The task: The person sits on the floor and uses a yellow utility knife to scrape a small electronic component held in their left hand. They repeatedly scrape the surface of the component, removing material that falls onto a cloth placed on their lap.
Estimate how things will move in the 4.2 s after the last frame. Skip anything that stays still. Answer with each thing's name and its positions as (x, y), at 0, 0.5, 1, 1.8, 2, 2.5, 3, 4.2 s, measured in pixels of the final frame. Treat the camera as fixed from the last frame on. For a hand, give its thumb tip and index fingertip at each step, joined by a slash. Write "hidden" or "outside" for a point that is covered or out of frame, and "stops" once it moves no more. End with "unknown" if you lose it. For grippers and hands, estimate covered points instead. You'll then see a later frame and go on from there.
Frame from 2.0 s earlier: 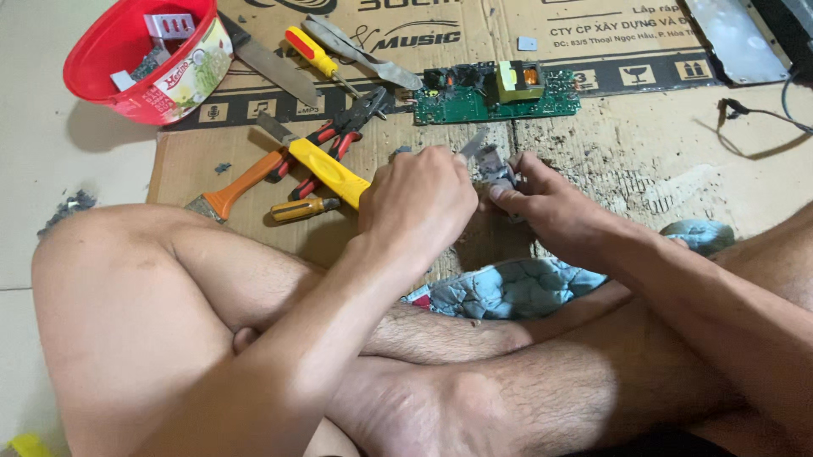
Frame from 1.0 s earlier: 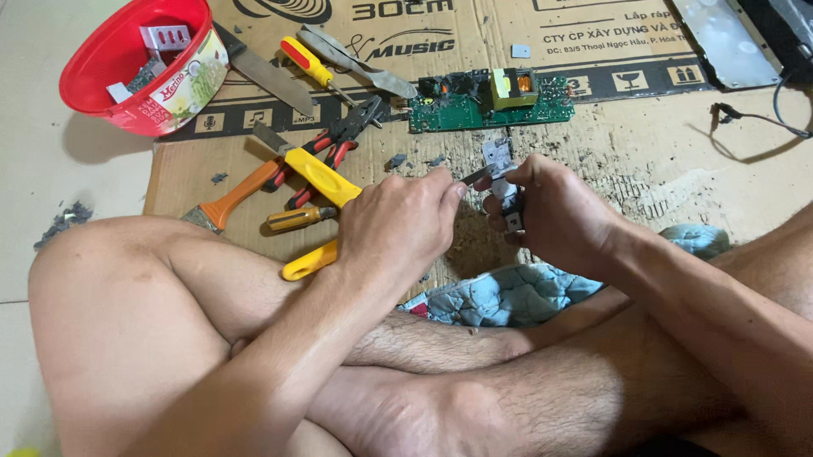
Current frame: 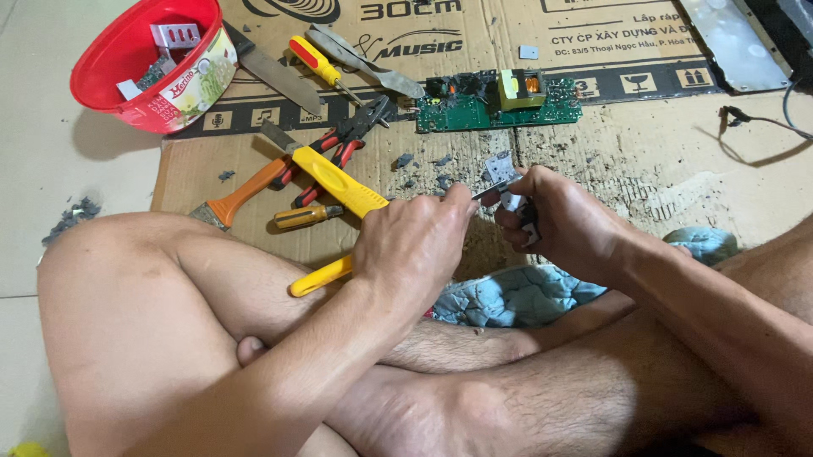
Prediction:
yellow utility knife with hanging hole: (325, 274) (323, 260) (324, 261) (333, 251) (325, 248) (489, 195) stops
left hand: (462, 210)/(453, 217) (464, 183)/(450, 192) (463, 199)/(455, 207) (478, 161)/(466, 184) (473, 164)/(462, 192) (469, 200)/(451, 246) (477, 202)/(460, 246) (481, 207)/(471, 242)
right hand: (511, 190)/(506, 189) (515, 181)/(509, 185) (513, 182)/(508, 188) (534, 156)/(514, 179) (535, 155)/(514, 179) (526, 178)/(509, 200) (527, 178)/(513, 204) (528, 182)/(519, 204)

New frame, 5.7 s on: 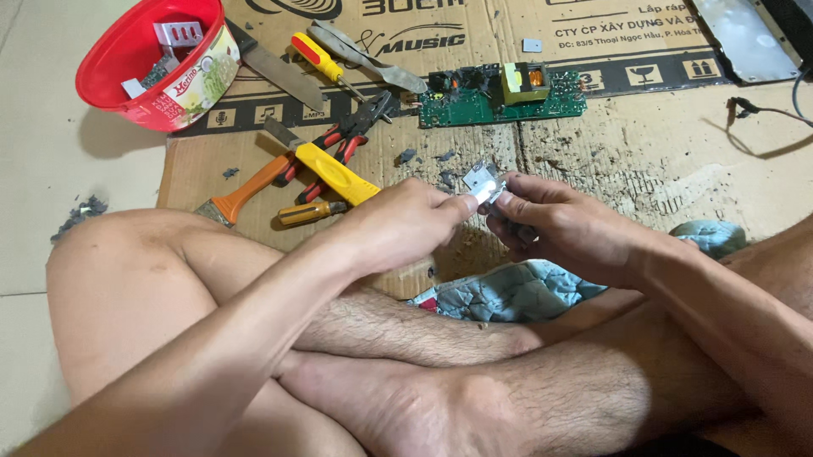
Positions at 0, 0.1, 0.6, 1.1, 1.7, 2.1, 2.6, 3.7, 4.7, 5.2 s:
yellow utility knife with hanging hole: (483, 194) (345, 287) (488, 181) (490, 189) (298, 273) (282, 271) (485, 194) (495, 189) (485, 190) (359, 305)
small gray metal electronic component: (493, 192) (491, 190) (496, 179) (497, 182) (494, 184) (491, 185) (490, 190) (492, 182) (490, 185) (486, 177)
left hand: (467, 198)/(450, 253) (468, 202)/(452, 256) (471, 186)/(457, 236) (470, 184)/(454, 238) (472, 201)/(451, 227) (463, 202)/(446, 242) (463, 195)/(455, 250) (480, 190)/(468, 256) (476, 197)/(472, 237) (480, 183)/(470, 241)

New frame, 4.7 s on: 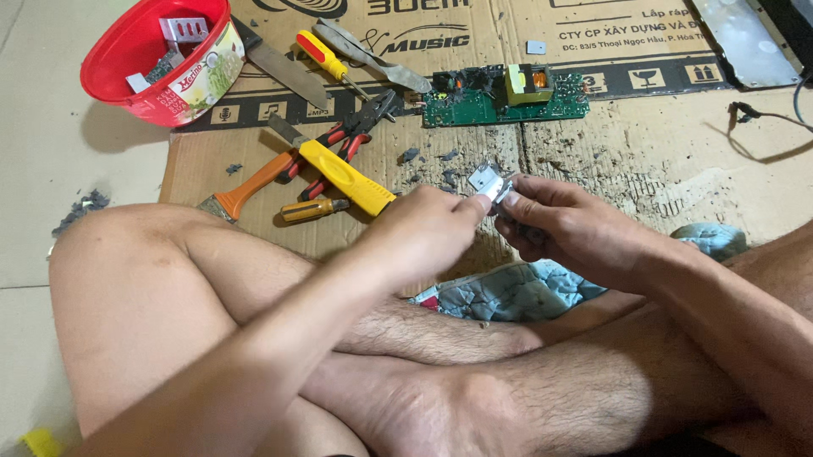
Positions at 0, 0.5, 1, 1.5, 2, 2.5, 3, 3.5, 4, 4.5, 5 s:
yellow utility knife with hanging hole: (490, 190) (363, 303) (485, 171) (295, 280) (328, 282) (479, 222) (482, 221) (412, 338) (489, 208) (414, 316) (496, 187)
small gray metal electronic component: (494, 185) (491, 177) (498, 186) (488, 223) (492, 226) (495, 224) (494, 222) (493, 221) (500, 221) (495, 220) (496, 185)
left hand: (481, 197)/(476, 237) (485, 183)/(474, 241) (471, 181)/(468, 224) (444, 209)/(426, 223) (467, 221)/(443, 236) (475, 223)/(450, 231) (474, 225)/(463, 254) (476, 228)/(474, 262) (473, 213)/(474, 238) (478, 221)/(472, 250) (480, 207)/(473, 239)
right hand: (502, 194)/(498, 216) (500, 189)/(494, 209) (502, 188)/(497, 209) (502, 213)/(499, 220) (501, 222)/(498, 225) (498, 222)/(496, 224) (499, 221)/(496, 224) (500, 219)/(497, 221) (503, 218)/(502, 223) (509, 219)/(501, 223) (509, 193)/(504, 203)

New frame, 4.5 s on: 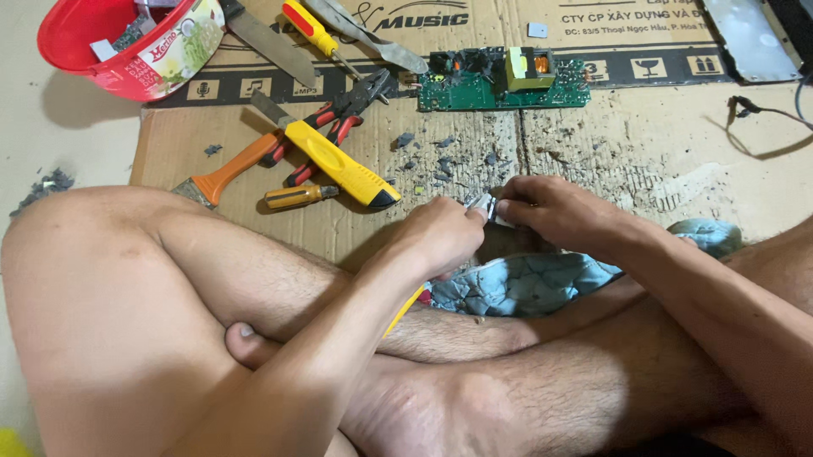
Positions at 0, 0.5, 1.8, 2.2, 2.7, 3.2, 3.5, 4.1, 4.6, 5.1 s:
yellow utility knife with hanging hole: (405, 308) (495, 175) (484, 192) (490, 175) (384, 236) (294, 289) (287, 245) (319, 197) (320, 206) (319, 209)
small gray metal electronic component: (490, 209) (494, 174) (494, 197) (495, 179) (495, 178) (477, 200) (475, 208) stops
left hand: (474, 210)/(466, 240) (478, 196)/(469, 229) (452, 189)/(450, 205) (477, 188)/(455, 209) (481, 205)/(455, 222) (436, 205)/(433, 208) (428, 209)/(429, 209) (436, 205)/(438, 215) stops
right hand: (505, 209)/(495, 213) (507, 182)/(500, 192) (500, 188)/(493, 209) (512, 178)/(506, 191) (516, 180)/(509, 195) (496, 198)/(495, 209) (489, 201)/(500, 213) (481, 206)/(496, 222) stops

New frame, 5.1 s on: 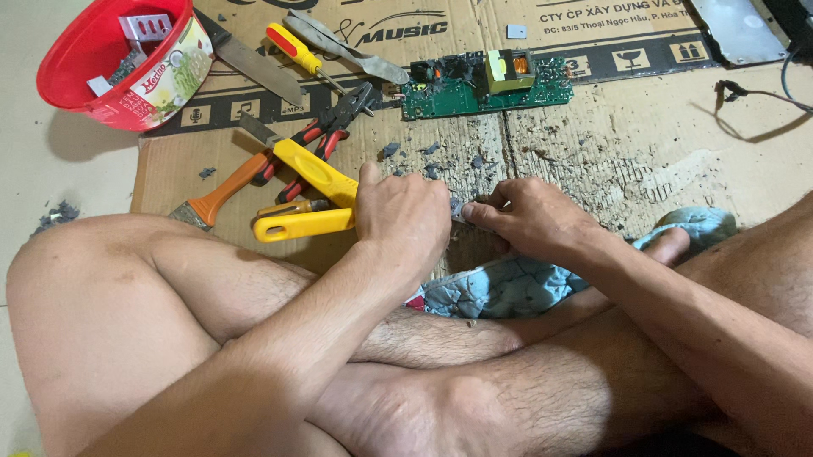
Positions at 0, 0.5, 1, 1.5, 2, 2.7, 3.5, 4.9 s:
yellow utility knife with hanging hole: (309, 223) (322, 227) (365, 219) (411, 211) (458, 203) (463, 204) (326, 302) (339, 309)
left hand: (427, 212)/(427, 216) (437, 207)/(440, 217) (435, 215)/(439, 218) (440, 210)/(446, 217) (436, 212)/(438, 222) (447, 213)/(435, 211) (444, 216)/(441, 223) (448, 213)/(450, 225)
right hand: (467, 206)/(491, 221) (466, 215)/(484, 219) (465, 205)/(492, 215) (474, 212)/(488, 213) (475, 205)/(492, 210) (472, 210)/(475, 217) stops

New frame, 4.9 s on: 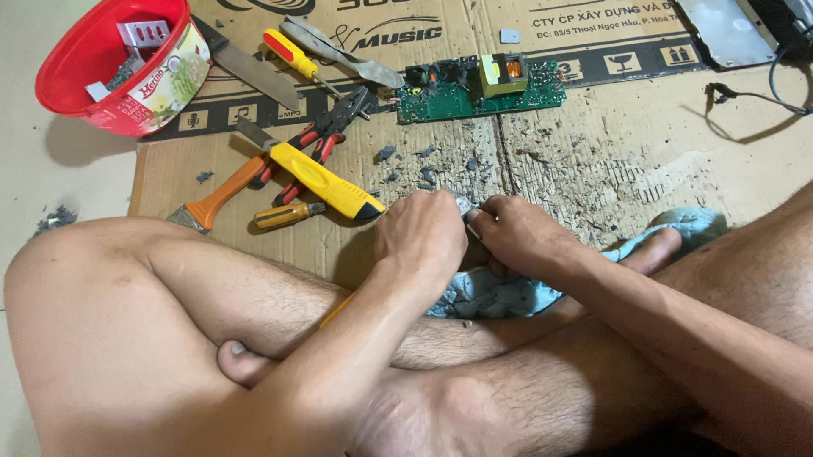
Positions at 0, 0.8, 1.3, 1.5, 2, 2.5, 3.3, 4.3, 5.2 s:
yellow utility knife with hanging hole: (335, 311) (323, 282) (317, 283) (327, 289) (298, 286) (296, 291) (305, 311) (237, 216) (239, 240)
small gray metal electronic component: (469, 215) (470, 202) (465, 206) (464, 205) (454, 205) (450, 210) (448, 212) (430, 192) (423, 205)
left hand: (443, 215)/(445, 227) (441, 213)/(443, 221) (426, 201)/(427, 202) (431, 203)/(429, 203) (420, 213)/(422, 216) (414, 209)/(420, 220) (422, 210)/(420, 220) (396, 187)/(412, 185) (384, 213)/(392, 226)
right hand: (466, 213)/(472, 220) (474, 218)/(482, 217) (470, 216)/(476, 209) (470, 215)/(476, 212) (466, 221)/(475, 214) (473, 220)/(474, 218) (463, 225)/(462, 217) (432, 201)/(435, 206) (428, 200)/(448, 241)

